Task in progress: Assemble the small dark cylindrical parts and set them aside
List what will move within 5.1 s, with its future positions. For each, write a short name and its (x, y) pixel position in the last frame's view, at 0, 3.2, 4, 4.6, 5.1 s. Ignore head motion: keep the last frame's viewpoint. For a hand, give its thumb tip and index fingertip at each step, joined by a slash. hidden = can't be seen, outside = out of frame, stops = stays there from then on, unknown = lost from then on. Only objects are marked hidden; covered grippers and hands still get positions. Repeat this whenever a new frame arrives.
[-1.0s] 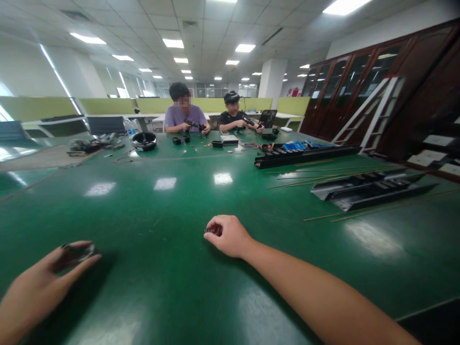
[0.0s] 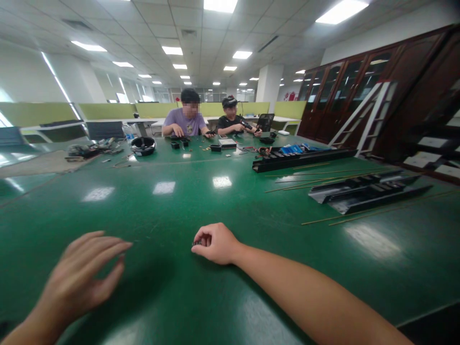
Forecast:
dark cylindrical motor with shaft: hidden (113, 230) (181, 230) stops
left hand: (137, 257)/(150, 250) (130, 230)/(124, 216) (185, 236)/(187, 226) (184, 232)/(184, 224) (185, 232)/(187, 219)
right hand: (193, 251)/(195, 246) (204, 220)/(204, 216) (193, 239)/(188, 225) (188, 239)/(187, 220) (192, 236)/(189, 218)

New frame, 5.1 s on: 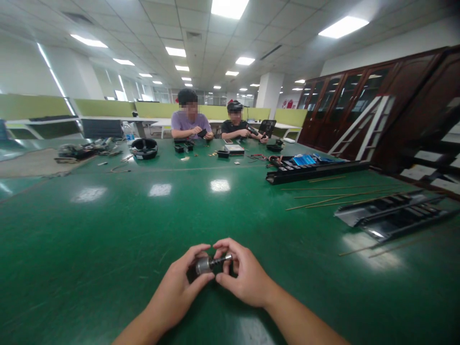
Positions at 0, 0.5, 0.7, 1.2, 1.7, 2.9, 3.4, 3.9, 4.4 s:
left hand: (211, 274)/(211, 253) (212, 275)/(211, 263) (212, 273)/(212, 262) (212, 277)/(211, 264) (211, 278)/(211, 266) (210, 277)/(210, 262) (210, 276)/(209, 260) (209, 275)/(209, 260) (208, 272)/(207, 257)
right hand: (221, 279)/(215, 252) (221, 275)/(217, 262) (220, 275)/(216, 262) (217, 272)/(215, 268) (218, 274)/(216, 270) (218, 273)/(218, 269) (218, 271)/(219, 268) (219, 270)/(218, 267) (220, 267)/(221, 264)

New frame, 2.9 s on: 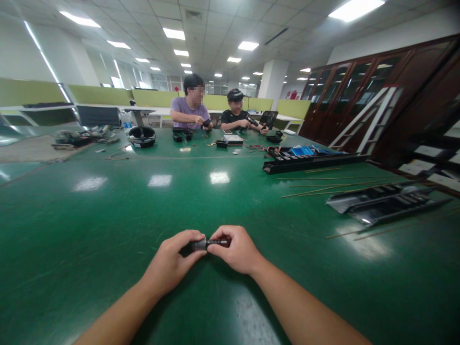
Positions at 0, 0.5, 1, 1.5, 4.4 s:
left hand: (202, 252)/(202, 239) (202, 251)/(202, 238) (201, 250)/(201, 237) (200, 247)/(199, 235) (163, 265)/(173, 246)

